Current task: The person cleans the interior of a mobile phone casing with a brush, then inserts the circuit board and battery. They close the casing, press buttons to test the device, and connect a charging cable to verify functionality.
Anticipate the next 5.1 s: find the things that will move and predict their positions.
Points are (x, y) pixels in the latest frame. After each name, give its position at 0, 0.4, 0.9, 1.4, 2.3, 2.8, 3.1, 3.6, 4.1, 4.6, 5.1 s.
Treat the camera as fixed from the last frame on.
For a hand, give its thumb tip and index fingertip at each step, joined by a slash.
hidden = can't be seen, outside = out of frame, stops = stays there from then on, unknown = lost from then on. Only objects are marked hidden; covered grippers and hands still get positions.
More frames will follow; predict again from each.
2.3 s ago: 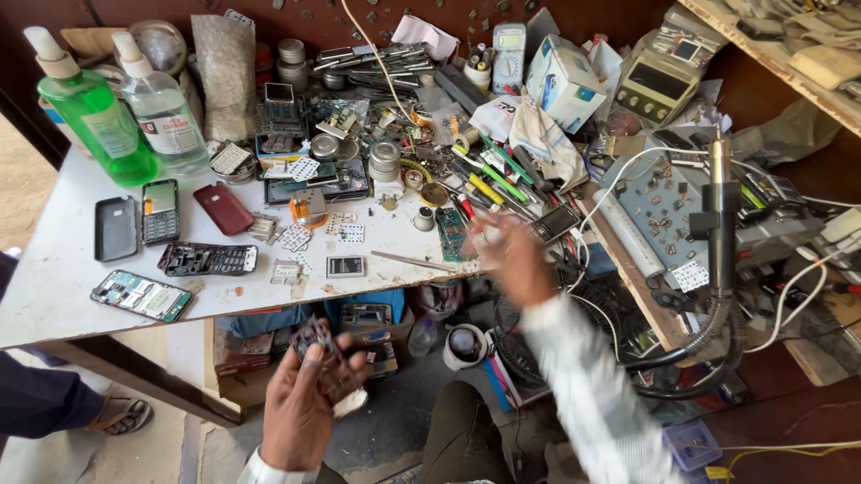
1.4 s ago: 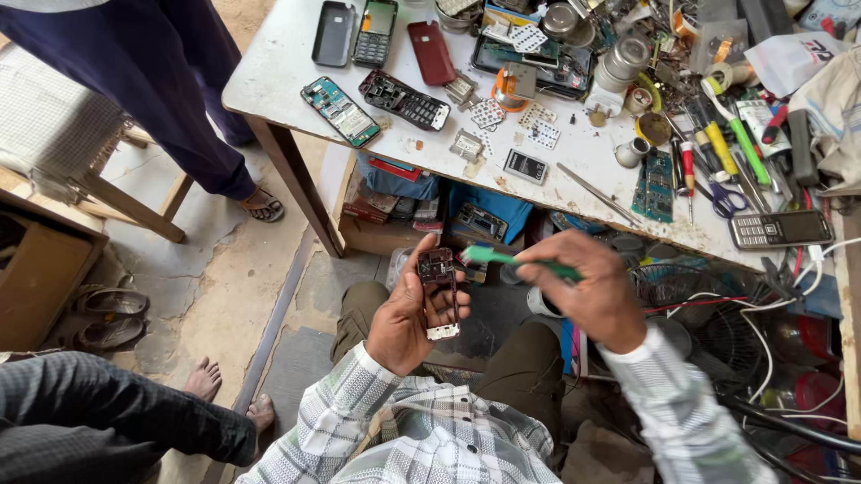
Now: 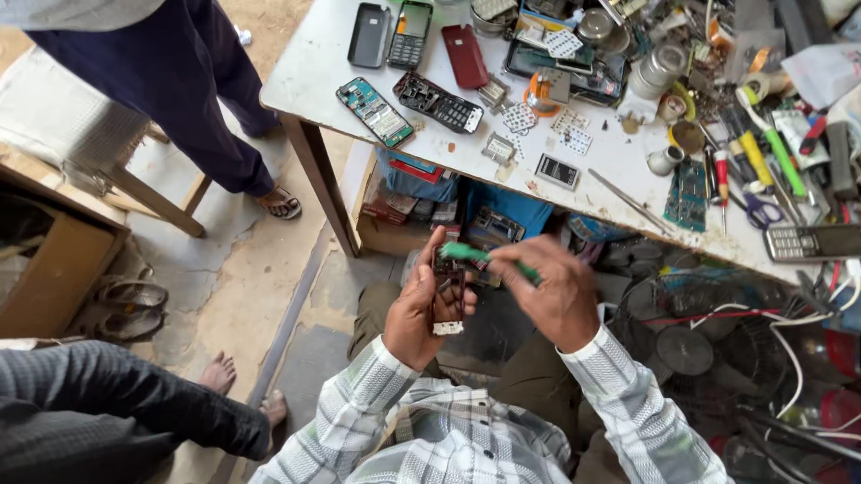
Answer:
maroon phone casing frame: (448, 292) (449, 286) (450, 287) (441, 294) (442, 287) (445, 300) (440, 294) (442, 282) (449, 288) (442, 268) (436, 252)
green toothbrush: (492, 262) (497, 266) (508, 255) (481, 271) (485, 268) (499, 265) (499, 259) (487, 264) (500, 272) (490, 270) (465, 284)
left hand: (418, 264)/(437, 232) (420, 270)/(430, 232) (415, 265)/(435, 230) (408, 264)/(436, 233) (407, 260)/(432, 232) (422, 265)/(455, 244) (418, 259)/(451, 238) (417, 257)/(442, 228) (424, 259)/(449, 230) (410, 244)/(430, 211) (393, 242)/(405, 203)
right hand: (496, 267)/(499, 256) (495, 274)/(495, 263) (513, 258)/(515, 249) (481, 275)/(484, 265) (490, 272)/(492, 261) (504, 264)/(500, 261) (508, 265)/(509, 253) (495, 271)/(499, 261) (497, 278)/(498, 270) (497, 277)/(500, 262) (470, 289)/(475, 280)

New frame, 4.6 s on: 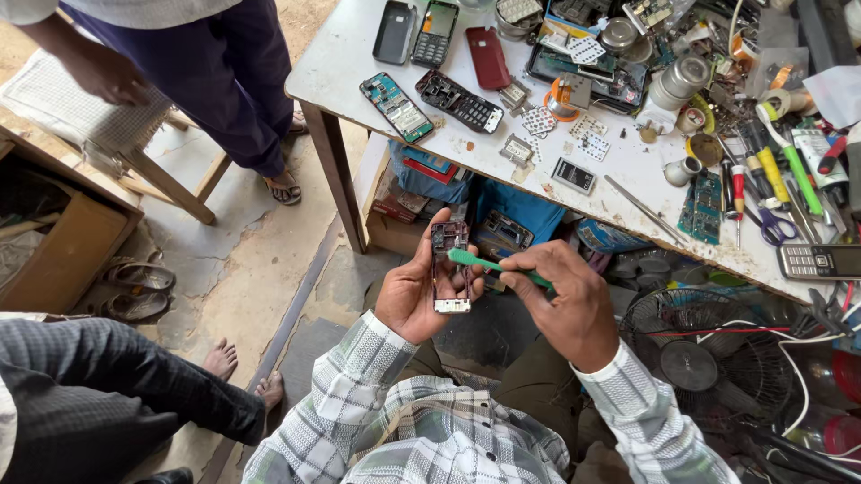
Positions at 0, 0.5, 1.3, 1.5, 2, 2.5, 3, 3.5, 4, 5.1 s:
maroon phone casing frame: (451, 266) (446, 250) (416, 237) (419, 241) (416, 247) (421, 254) (444, 270) (447, 275) (456, 281) (546, 419)
green toothbrush: (502, 269) (476, 281) (469, 306) (508, 266) (514, 275) (475, 276) (467, 255) (477, 256) (494, 261) (664, 286)
left hand: (421, 240)/(442, 209) (405, 237)/(419, 200) (377, 237)/(374, 199) (380, 242)/(378, 202) (381, 246)/(372, 208) (391, 256)/(387, 218) (402, 254)/(413, 216) (410, 258)/(421, 220) (421, 258)/(442, 224) (473, 355)/(544, 339)
right hand: (507, 278)/(510, 263) (479, 289)/(484, 280) (468, 313)/(471, 304) (509, 274)/(518, 265) (518, 286)/(526, 275) (475, 278)/(480, 267) (472, 262)/(479, 251) (486, 264)/(484, 258) (506, 268)/(506, 260) (672, 300)/(675, 284)

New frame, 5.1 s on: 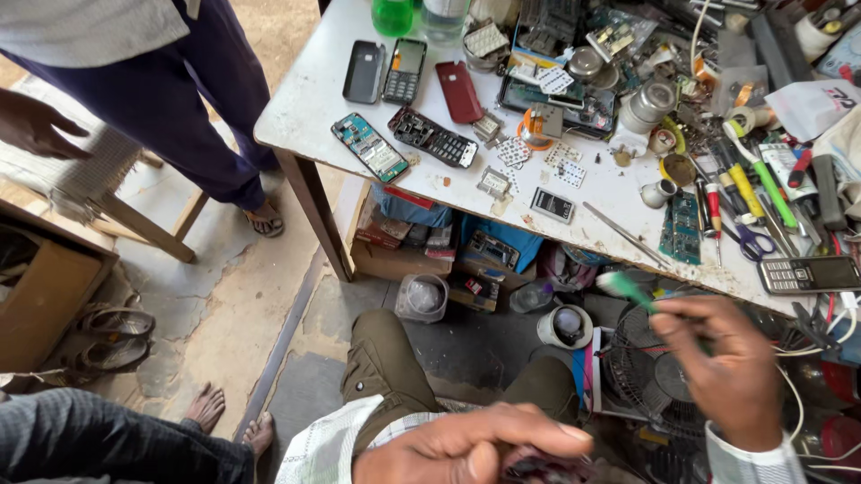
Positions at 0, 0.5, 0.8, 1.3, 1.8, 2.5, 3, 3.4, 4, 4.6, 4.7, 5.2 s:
maroon phone casing frame: (545, 469) (468, 320) (461, 300) (404, 305) (346, 311) (332, 266) (362, 300) (390, 311) (406, 325) (403, 328) (404, 323) (449, 307)
green toothbrush: (652, 309) (803, 146) (789, 167) stops
phone body with teal circuit board: (370, 147) (370, 147) (370, 147) (370, 147) (370, 147) (387, 242) (426, 317) (450, 323) (435, 326) (446, 314) (451, 310) (475, 304)
left hand: (464, 405)/(537, 378) (428, 293)/(454, 257) (421, 278)/(444, 240) (439, 426)/(499, 380) (293, 300)/(319, 258) (348, 258)/(305, 218) (393, 298)/(349, 243) (383, 300)/(386, 256) (374, 302)/(410, 281) (366, 293)/(415, 281) (365, 294)/(413, 273) (408, 277)/(456, 256)
right hand: (661, 321)/(663, 304) (813, 168)/(847, 140) (812, 212)/(763, 170) (524, 262)/(526, 215) (382, 186)/(411, 124) (413, 280)/(448, 218) (485, 327)/(465, 276) (492, 317)/(453, 302) (460, 337)/(443, 299) (480, 321)/(457, 290) (483, 317)/(461, 288) (490, 303)/(497, 275)

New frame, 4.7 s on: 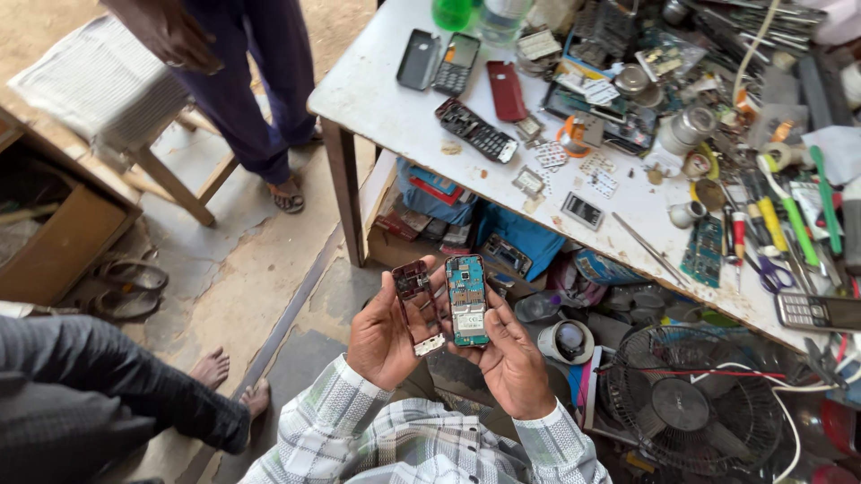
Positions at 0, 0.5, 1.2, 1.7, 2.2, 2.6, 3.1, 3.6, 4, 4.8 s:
maroon phone casing frame: (418, 307) (465, 297) (508, 314) (501, 287) (489, 294) (491, 293) (493, 293) (493, 293) (497, 296) (500, 301)
phone body with teal circuit board: (467, 300) (491, 296) (479, 303) (476, 299) (473, 289) (478, 290) (482, 291) (482, 292) (486, 296) (488, 299)
left hand: (385, 273)/(433, 260) (430, 262)/(478, 249) (425, 278)/(449, 242) (446, 288)/(470, 258) (465, 298)/(482, 258) (474, 304)/(487, 262) (477, 308)/(491, 263) (480, 314)/(489, 263) (483, 317)/(493, 264) (484, 322)/(495, 270)
right hand: (495, 312)/(476, 282) (504, 299)/(514, 274) (510, 315)/(497, 319) (505, 313)/(502, 301) (486, 323)/(509, 273) (488, 326)/(496, 281) (493, 331)/(495, 285) (493, 328)/(502, 288) (497, 335)/(502, 299) (506, 341)/(504, 305)

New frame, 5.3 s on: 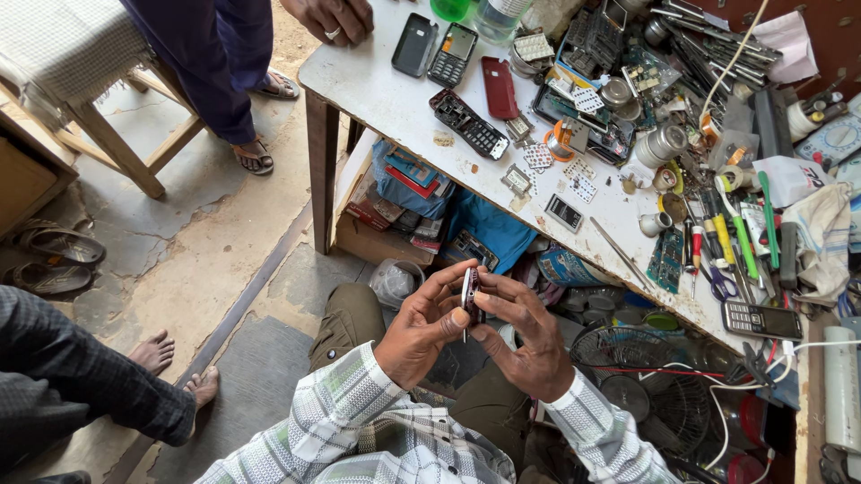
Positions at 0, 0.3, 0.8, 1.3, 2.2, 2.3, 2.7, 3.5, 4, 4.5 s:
maroon phone casing frame: (475, 294) (481, 295) (479, 300) (474, 300) (480, 299) (480, 299) (479, 299) (472, 300) (496, 296) (489, 327)
phone body with teal circuit board: (467, 292) (474, 293) (472, 297) (467, 298) (471, 296) (471, 296) (471, 297) (464, 297) (462, 305) (437, 322)
left hand: (461, 315)/(472, 264) (468, 320)/(479, 267) (468, 322)/(478, 271) (459, 324)/(471, 274) (464, 319)/(476, 271) (466, 318)/(475, 269) (468, 317)/(478, 268) (460, 316)/(469, 272) (443, 296)/(461, 264) (433, 301)/(453, 287)
right hand: (474, 334)/(480, 300) (476, 329)/(492, 299) (479, 335)/(484, 309) (476, 335)/(477, 308) (484, 330)/(497, 301) (481, 332)/(494, 302) (479, 333)/(487, 302) (473, 337)/(480, 301) (496, 314)/(529, 266) (499, 330)/(517, 286)

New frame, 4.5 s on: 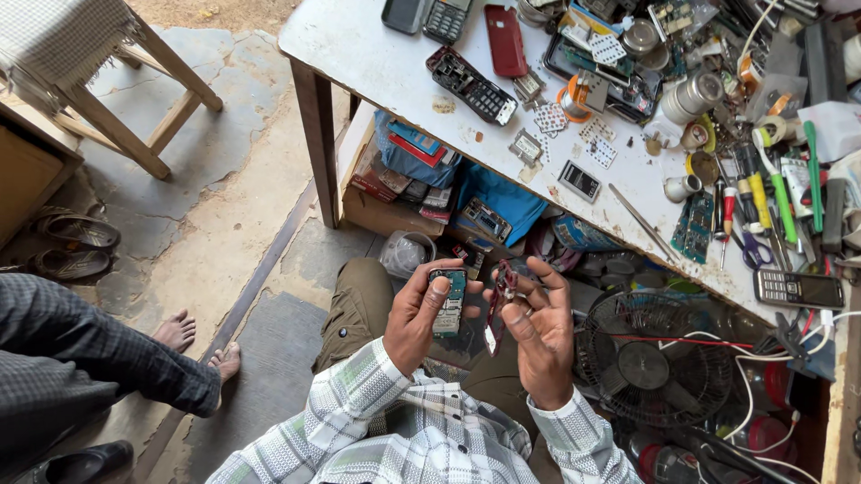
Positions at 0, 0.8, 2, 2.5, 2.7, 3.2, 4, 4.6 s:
maroon phone casing frame: (500, 305) (507, 313) (473, 295) (461, 292) (461, 292) (447, 273) (440, 271) (435, 260)
phone body with teal circuit board: (447, 301) (445, 307) (465, 292) (454, 289) (455, 289) (441, 271) (442, 280) (438, 266)
left hand: (441, 281)/(462, 264) (424, 281)/(454, 260) (462, 316)/(472, 265) (454, 313)/(461, 260) (454, 315)/(462, 261) (443, 292)/(445, 246) (417, 251)/(445, 238) (402, 243)/(426, 223)
right hand: (511, 309)/(530, 262) (540, 303)/(528, 263) (478, 330)/(479, 303) (461, 326)/(468, 299) (461, 328)/(463, 303) (440, 307)/(461, 276) (470, 280)/(464, 263) (469, 282)/(462, 271)

